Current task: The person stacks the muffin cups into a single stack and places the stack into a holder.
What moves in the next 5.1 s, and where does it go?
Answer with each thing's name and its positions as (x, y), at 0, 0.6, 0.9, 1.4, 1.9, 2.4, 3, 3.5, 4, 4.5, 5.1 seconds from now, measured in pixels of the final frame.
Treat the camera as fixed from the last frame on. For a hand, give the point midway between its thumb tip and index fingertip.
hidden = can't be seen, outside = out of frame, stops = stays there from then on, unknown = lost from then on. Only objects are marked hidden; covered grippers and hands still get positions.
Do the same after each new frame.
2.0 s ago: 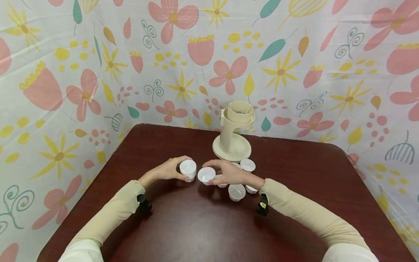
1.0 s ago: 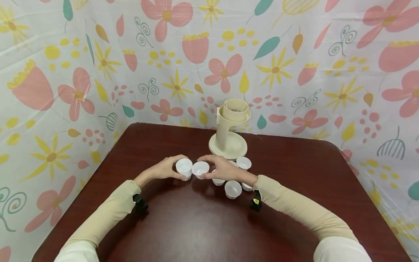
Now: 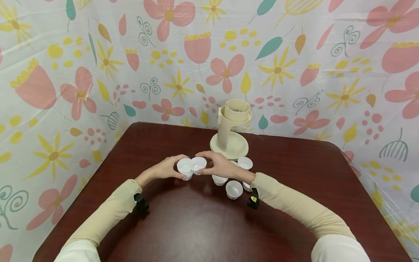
white paper muffin cup: (198, 165) (195, 163) (194, 163) (189, 163) (187, 162) (185, 164) stops
right hand: (203, 165) (200, 162) (199, 163) (195, 162) (193, 161) (192, 163) (195, 166) (196, 164) (196, 164) (199, 160) (207, 159)

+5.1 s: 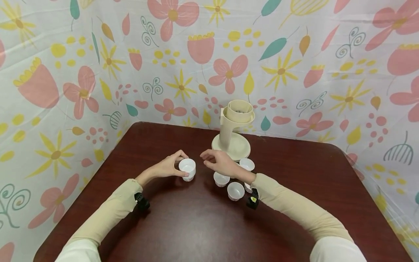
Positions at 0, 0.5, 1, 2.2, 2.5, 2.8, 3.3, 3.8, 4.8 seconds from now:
white paper muffin cup: (221, 178) (221, 178) (221, 178) (220, 176) (219, 175) (219, 173) (217, 174) (213, 173) (206, 168)
right hand: (209, 160) (217, 159) (222, 167) (225, 176) (223, 174) (222, 173) (219, 173) (215, 172) (209, 168)

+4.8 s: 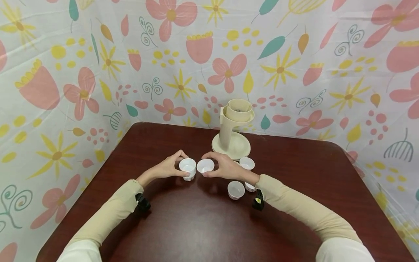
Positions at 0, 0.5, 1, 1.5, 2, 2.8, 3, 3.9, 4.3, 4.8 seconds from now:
white paper muffin cup: (206, 167) (201, 163) (199, 161) (197, 160) (194, 161) (189, 160) (188, 160) (187, 165) stops
right hand: (209, 167) (204, 163) (203, 161) (201, 160) (200, 160) (196, 159) (195, 159) (197, 165) (200, 162) (210, 159)

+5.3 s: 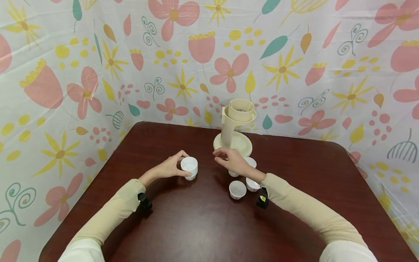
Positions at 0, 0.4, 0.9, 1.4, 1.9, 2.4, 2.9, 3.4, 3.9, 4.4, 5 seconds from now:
white paper muffin cup: (234, 172) (234, 172) (234, 172) (234, 172) (234, 172) (236, 169) (236, 167) (234, 167) (231, 167) (230, 165) (227, 165)
right hand: (221, 157) (228, 156) (234, 156) (240, 157) (238, 163) (238, 166) (238, 165) (235, 163) (233, 165) (233, 165) (229, 164)

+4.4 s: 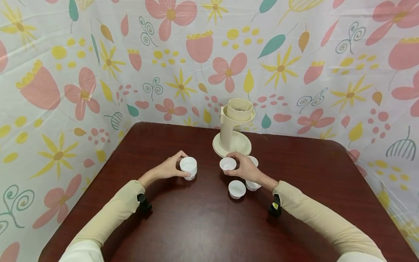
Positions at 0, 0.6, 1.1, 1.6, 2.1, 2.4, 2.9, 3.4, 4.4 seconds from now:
white paper muffin cup: (228, 165) (224, 165) (219, 164) (216, 163) (213, 163) (210, 164) (205, 161) (199, 158) (190, 161)
right hand: (232, 164) (228, 164) (224, 163) (220, 162) (218, 162) (214, 163) (210, 160) (205, 157) (196, 161)

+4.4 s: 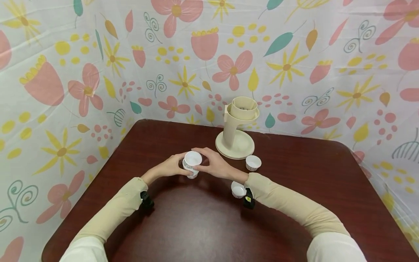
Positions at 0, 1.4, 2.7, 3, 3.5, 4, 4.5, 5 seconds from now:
right hand: (199, 159) (200, 163) (224, 157) (230, 159) (235, 166) (240, 175) (241, 185) (242, 186)

